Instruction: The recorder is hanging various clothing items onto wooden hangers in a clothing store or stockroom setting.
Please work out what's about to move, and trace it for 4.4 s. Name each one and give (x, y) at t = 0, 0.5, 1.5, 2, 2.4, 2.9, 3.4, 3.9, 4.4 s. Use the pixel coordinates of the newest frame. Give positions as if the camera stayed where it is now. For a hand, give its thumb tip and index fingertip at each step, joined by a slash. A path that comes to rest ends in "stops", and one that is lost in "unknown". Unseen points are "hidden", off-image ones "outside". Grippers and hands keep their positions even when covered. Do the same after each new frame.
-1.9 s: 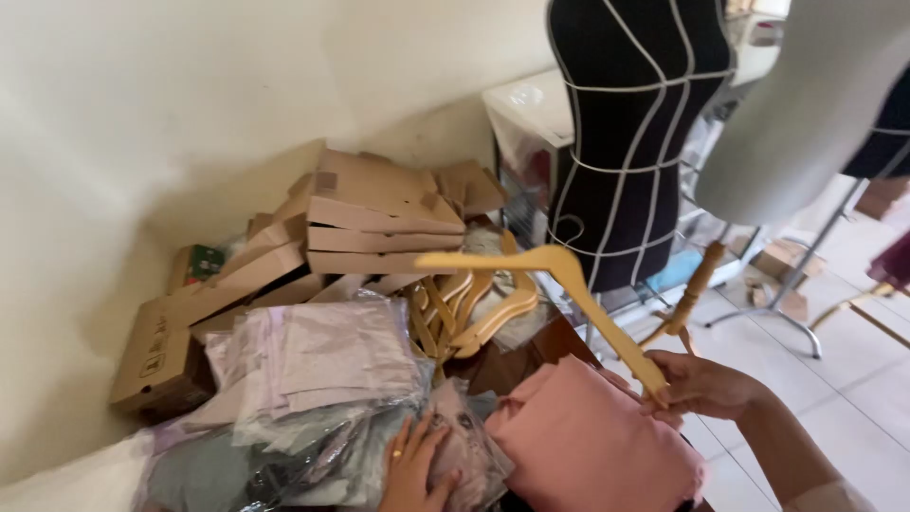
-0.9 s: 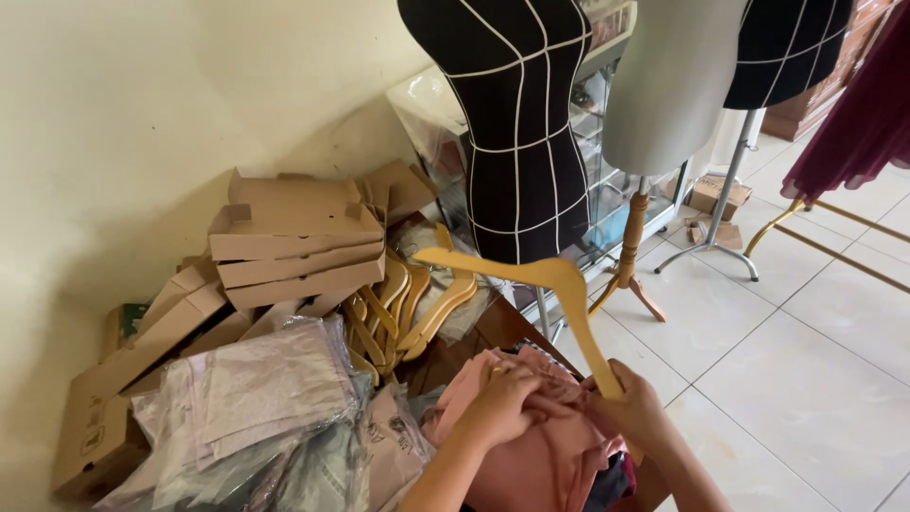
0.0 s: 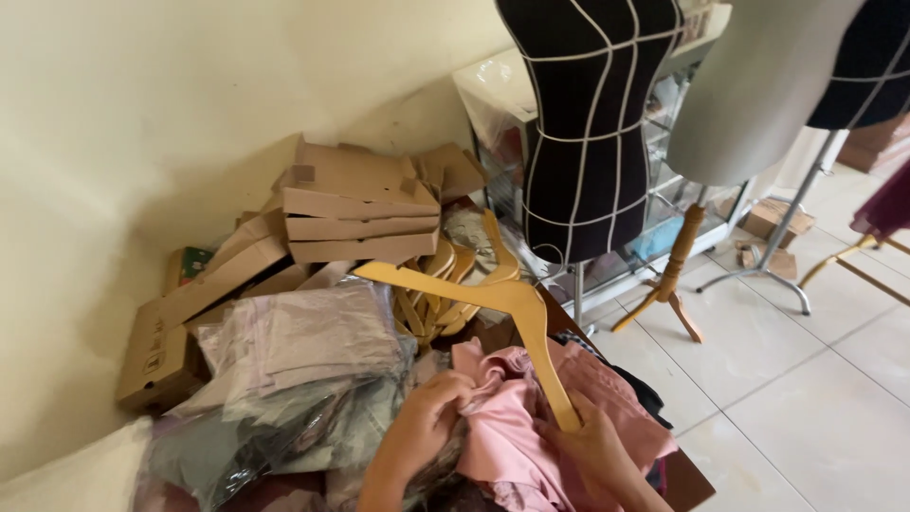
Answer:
wooden hanger: (522, 302) (419, 244) (255, 212) (278, 177) (285, 193) (319, 222) (344, 242) (385, 240) (394, 235)
pink lace dress: (526, 427) (398, 435) (313, 447) (335, 390) (330, 423) (341, 434) (344, 418) (354, 408) (398, 447)
left hand: (461, 412)/(465, 398) (277, 450)/(261, 456) (166, 479)/(162, 472) (254, 427)/(255, 411) (254, 402)/(270, 410) (256, 405)/(263, 401) (240, 384)/(250, 384) (235, 388)/(239, 378) (326, 443)/(323, 435)
right hand: (534, 426)/(539, 402) (416, 407)/(420, 385) (317, 371)/(315, 350) (334, 346)/(331, 328) (323, 385)/(325, 370) (308, 403)/(317, 379) (365, 411)/(378, 386) (405, 433)/(421, 390) (402, 400)/(400, 370)

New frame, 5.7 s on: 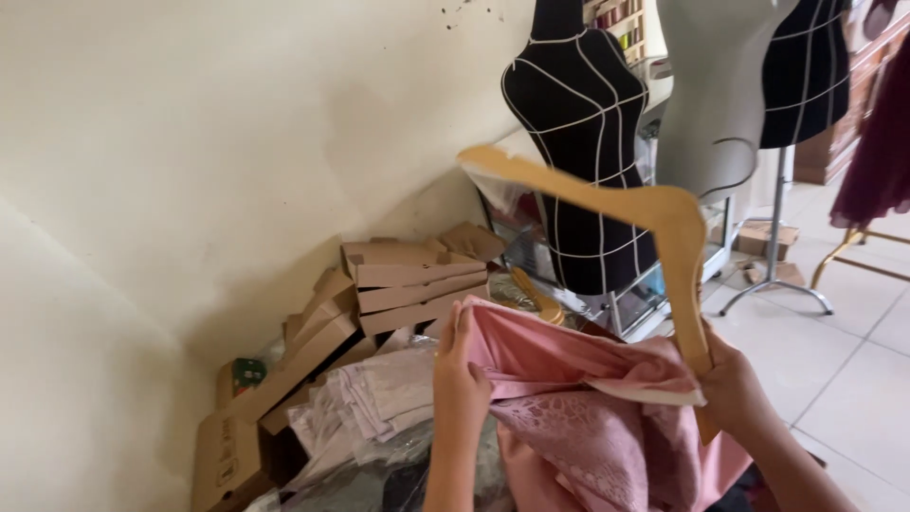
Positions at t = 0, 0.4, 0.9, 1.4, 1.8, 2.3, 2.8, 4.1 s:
wooden hanger: (673, 215) (719, 295) (630, 340) (671, 281) (640, 370) (585, 315) (616, 330) (515, 324)
pink lace dress: (590, 420) (553, 406) (570, 399) (537, 321) (525, 367) (541, 356) (498, 323) (492, 405)
left hand: (468, 367)/(468, 298) (422, 347)/(429, 279) (482, 303)/(517, 248) (444, 228)/(441, 208) (457, 258)/(456, 252) (539, 302)/(534, 285) (593, 335)/(593, 305) (491, 343)/(454, 304)
right hand: (667, 370)/(679, 326) (710, 400)/(713, 390) (701, 407)/(703, 379) (664, 370)/(675, 361) (668, 436)/(676, 401) (604, 403)/(614, 378) (595, 398)/(593, 377) (603, 413)/(597, 394)

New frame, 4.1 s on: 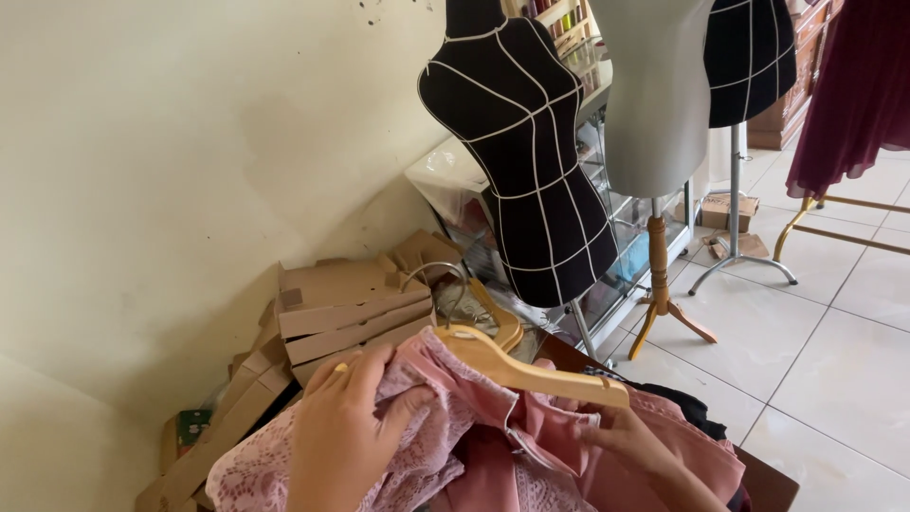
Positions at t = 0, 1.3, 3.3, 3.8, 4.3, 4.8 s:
wooden hanger: (473, 350) (412, 347) (646, 297) (607, 368) stops
pink lace dress: (455, 441) (475, 434) (579, 414) (576, 474) (582, 470) (581, 461)
left hand: (433, 390)/(390, 349) (377, 392)/(342, 367) unknown
right hand: (579, 426)/(572, 406) (586, 341)/(582, 318) (673, 362)/(668, 373) (626, 434)/(630, 405) outside/(530, 500) outside/(543, 502)

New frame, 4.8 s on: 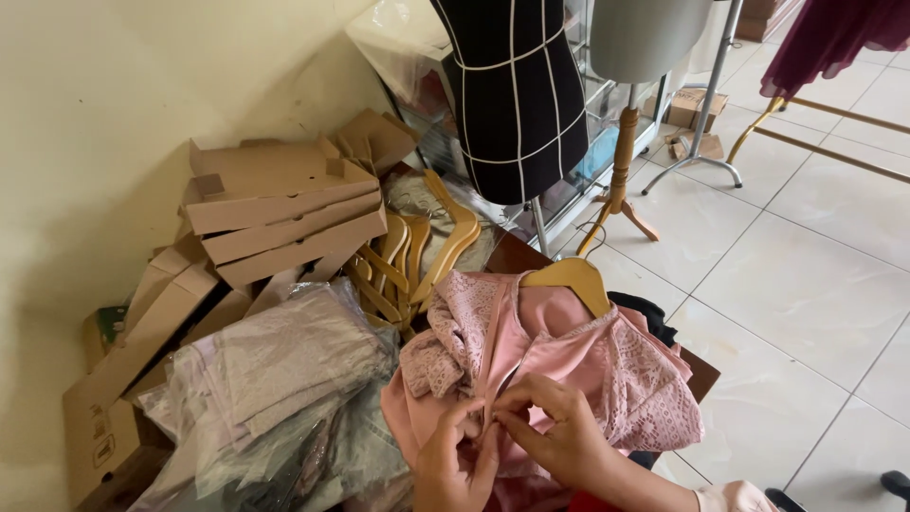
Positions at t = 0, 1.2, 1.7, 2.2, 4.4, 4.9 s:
wooden hanger: (577, 277) (565, 276) (533, 249) (56, 218) hidden (232, 443)
pink lace dress: (540, 370) (519, 379) (509, 355) outside outside outside
wooden hanger: (465, 225) (465, 225) (465, 225) (465, 225) (479, 238) (471, 243)
left hand: (492, 429)/(474, 398) (495, 452)/(426, 389) (444, 399)/(436, 376) outside unknown
right hand: (503, 421)/(500, 408) (608, 366)/(626, 328) (597, 355)/(600, 324) (285, 384)/(275, 363) (440, 287)/(469, 274) (450, 256)/(455, 258)

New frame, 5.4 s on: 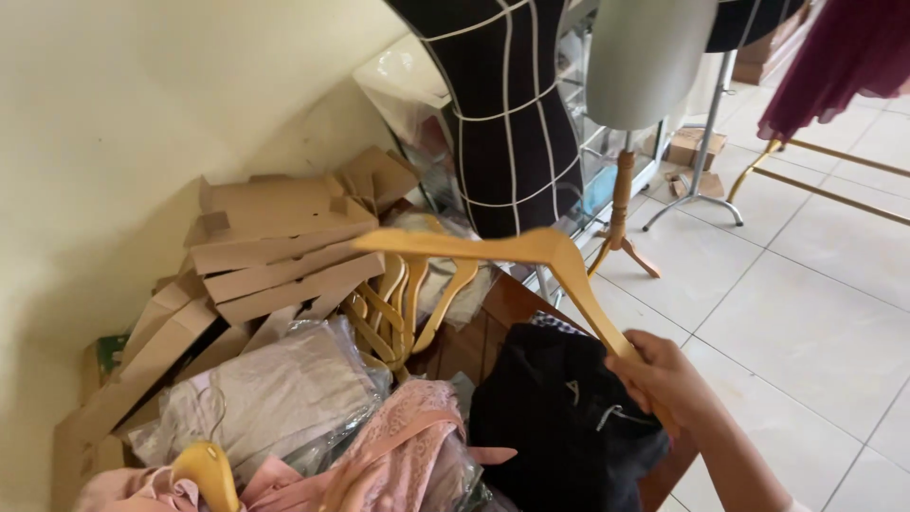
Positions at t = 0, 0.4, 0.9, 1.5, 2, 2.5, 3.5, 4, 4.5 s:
wooden hanger: (552, 250) (625, 296) (652, 271) (403, 316) (371, 403) (393, 375) (419, 299) (434, 300) (422, 309)
black garment: (562, 420) (562, 420) (600, 439) (532, 425) (523, 450) (521, 441) (544, 433) (548, 429) (544, 424)
left hand: (395, 484)/(389, 462) (597, 418)/(597, 382) (557, 386)/(560, 386) outside outside/(390, 505) outside (414, 438)/(395, 399) (431, 449)/(399, 400) (426, 445)/(364, 403)
right hand: (605, 358)/(605, 359) (654, 411)/(666, 412) (650, 405)/(659, 401) (464, 440)/(449, 402) outside (454, 504)/(450, 489) (462, 449)/(465, 437) (453, 452)/(462, 432) (458, 460)/(463, 443)

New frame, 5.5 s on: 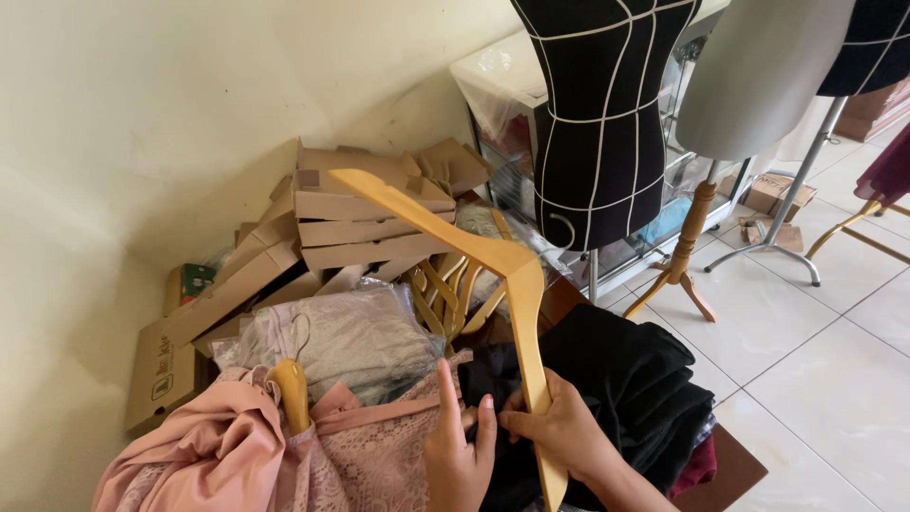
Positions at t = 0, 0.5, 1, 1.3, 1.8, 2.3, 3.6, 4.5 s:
wooden hanger: (519, 267) (526, 267) (527, 259) (528, 257) (496, 281) (520, 292) (532, 253) (655, 247)
black garment: (590, 398) (578, 397) (586, 397) (586, 397) (579, 403) (565, 397) (549, 392) (571, 399)
left hand: (488, 401)/(438, 362) (461, 391)/(402, 355) (473, 388)/(420, 339) (479, 395)/(427, 346) (464, 397)/(409, 352) (458, 407)/(398, 362) (519, 372)/(505, 334) (513, 375)/(524, 343)
right hand: (500, 415)/(514, 395) (519, 414)/(530, 394) (500, 420)/(513, 382) (494, 418)/(508, 381) (515, 431)/(518, 397) (552, 421)/(561, 400) (557, 416)/(540, 380) (646, 391)/(640, 372)

